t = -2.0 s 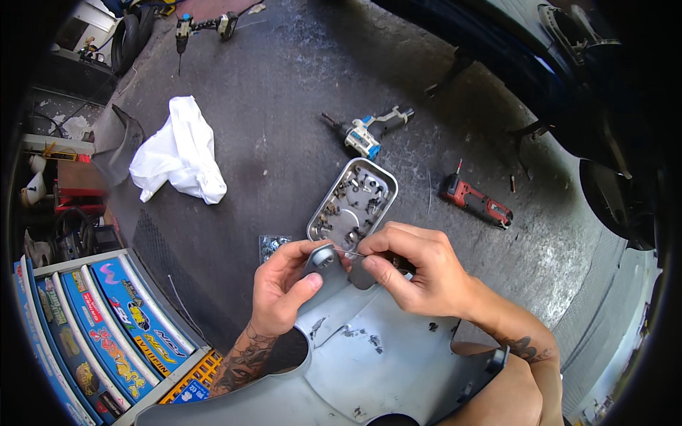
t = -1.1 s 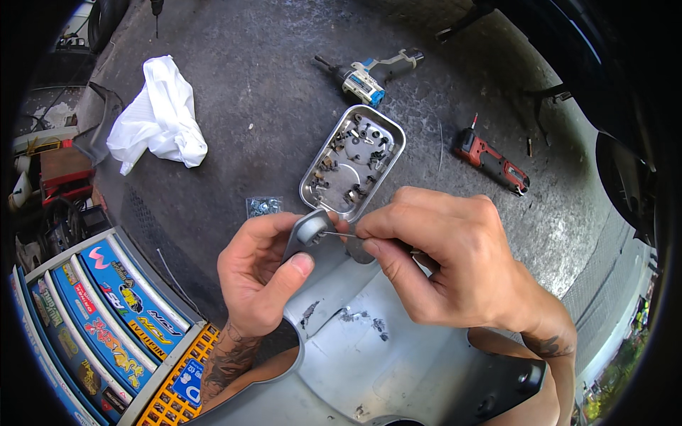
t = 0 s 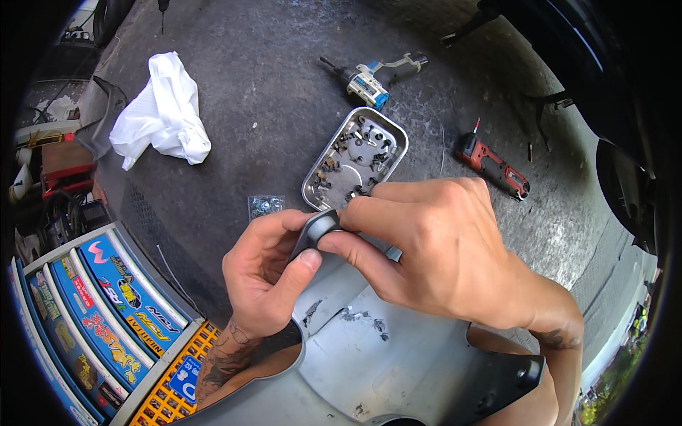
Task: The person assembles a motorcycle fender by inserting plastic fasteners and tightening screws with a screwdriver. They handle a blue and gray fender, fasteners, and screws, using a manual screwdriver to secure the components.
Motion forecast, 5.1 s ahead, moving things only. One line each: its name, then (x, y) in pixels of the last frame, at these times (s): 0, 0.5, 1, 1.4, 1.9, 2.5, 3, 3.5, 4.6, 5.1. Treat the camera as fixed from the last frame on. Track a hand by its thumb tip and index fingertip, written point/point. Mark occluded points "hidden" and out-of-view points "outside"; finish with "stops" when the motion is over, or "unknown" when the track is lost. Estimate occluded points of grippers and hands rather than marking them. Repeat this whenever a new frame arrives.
blue and gray motorcycle fender: (368, 341) (374, 341) (376, 337) (373, 337) (369, 341) (378, 341) (382, 339) (383, 331) (382, 335) (382, 337)
small black-handled screwdriver: (378, 243) (359, 235) (360, 230) (364, 231) hidden hidden (386, 249) (374, 224) (391, 234) (396, 227)
left hand: (309, 259)/(306, 216) (330, 263)/(326, 222) (323, 251)/(321, 216) (324, 248)/(320, 213) (321, 250)/(315, 215) (350, 259)/(350, 232) (354, 257)/(360, 233) (341, 236)/(346, 211) (324, 228)/(327, 199) (321, 228)/(324, 199)
right hand: (354, 241)/(369, 234) (355, 246)/(385, 230) (359, 237)/(390, 219) (389, 251)/(396, 243) (356, 250)/(380, 242) (372, 258)/(410, 239) (380, 251)/(408, 228) (379, 225)/(408, 216) (377, 235)/(384, 242) (374, 231)/(378, 242)

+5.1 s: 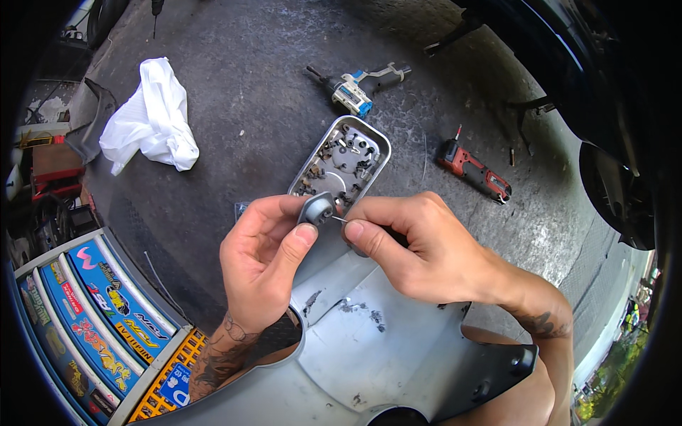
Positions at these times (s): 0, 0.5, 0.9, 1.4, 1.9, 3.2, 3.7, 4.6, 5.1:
blue and gray motorcycle fender: (368, 334) (368, 326) (371, 325) (324, 163) (321, 318) (350, 302) (347, 298) (350, 302) (344, 303)
small black-handled screwdriver: (378, 229) (399, 197) (400, 200) outside (404, 283) (345, 314) (338, 313) (328, 311) (333, 316)
left hand: (307, 231)/(309, 204) (321, 227)/(319, 204) (332, 233)/(338, 194) (204, 47)/(207, 106) (317, 320)/(321, 319) (324, 315)/(321, 291) (316, 314)/(310, 291) (315, 319)/(309, 297) (323, 330)/(317, 308)
right hand: (357, 233)/(361, 243) (355, 202)/(326, 185) (360, 202)/(340, 198) outside (399, 301)/(374, 279) (361, 332)/(357, 317) (364, 335)/(362, 322) (352, 336)/(355, 326) (359, 336)/(360, 325)

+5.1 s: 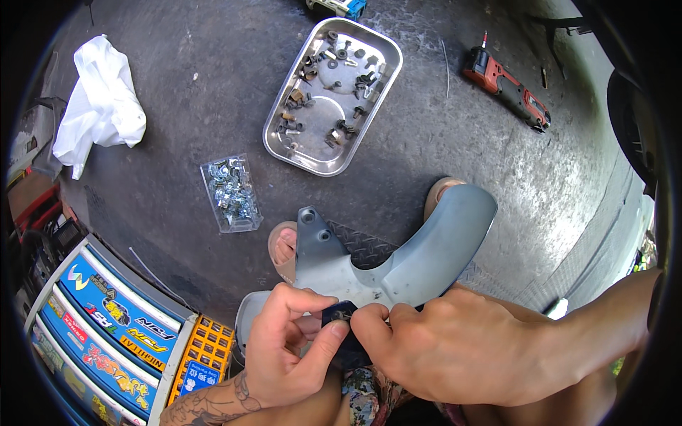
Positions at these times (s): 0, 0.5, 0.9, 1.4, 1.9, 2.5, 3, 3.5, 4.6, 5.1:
blue and gray motorcycle fender: (364, 288) (364, 278) (357, 276) (349, 275) (361, 280) (363, 284) (364, 280) (365, 281) (373, 281) (365, 287)
small black-handled screwdriver: (352, 316) (359, 316) (365, 316) (373, 316) (362, 323) (356, 323) (344, 317) (341, 313) hidden hidden
left hand: (339, 331)/(326, 303) (338, 324)/(325, 299) (340, 323)/(324, 300) (331, 317)/(313, 298) (322, 323)/(302, 306) (326, 329)/(308, 314) (321, 329)/(304, 309) (326, 326)/(305, 307) (338, 319)/(318, 304) (347, 322)/(325, 299)
right hand: (393, 341)/(394, 327) (393, 343)/(377, 310) (382, 345)/(376, 314) (389, 341)/(367, 311) (421, 342)/(384, 311) (409, 345)/(372, 312) (398, 349)/(367, 316) (397, 348)/(369, 314) (396, 342)/(399, 320) (465, 345)/(459, 327)

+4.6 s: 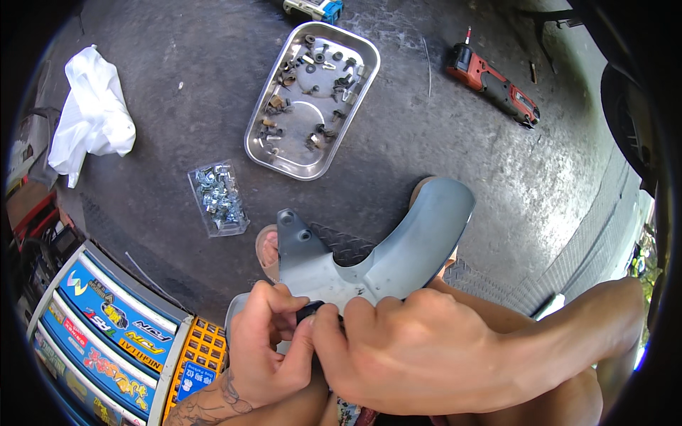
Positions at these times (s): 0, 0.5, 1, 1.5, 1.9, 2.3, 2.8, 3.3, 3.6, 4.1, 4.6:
blue and gray motorcycle fender: (350, 283) (342, 290) (342, 284) (344, 284) (345, 281) (344, 280) (345, 276) (347, 268) (341, 271) (351, 263) (294, 295)
small black-handled screwdriver: hidden hidden (355, 329) (356, 323) (357, 320) (354, 318) (359, 315) (382, 300) (398, 287) (413, 240) (507, 124)
left hand: (317, 321)/(296, 306) (325, 324)/(304, 301) (328, 334)/(318, 301) (328, 331)/(318, 303) (333, 329)/(319, 294) (331, 329)/(321, 293) (333, 326)/(323, 291) (326, 306)/(318, 266) (314, 293)/(310, 255) (319, 292)/(317, 281) (271, 401)/(269, 387)
right hand: (370, 344)/(371, 324) (432, 352)/(424, 334) (408, 348)/(412, 336) (401, 340)/(376, 319) (403, 339)/(374, 315) (399, 342)/(409, 331) (408, 341)/(379, 312) (387, 315)/(379, 303) (424, 296)/(414, 278) (404, 250)/(388, 235) (489, 160)/(475, 132)

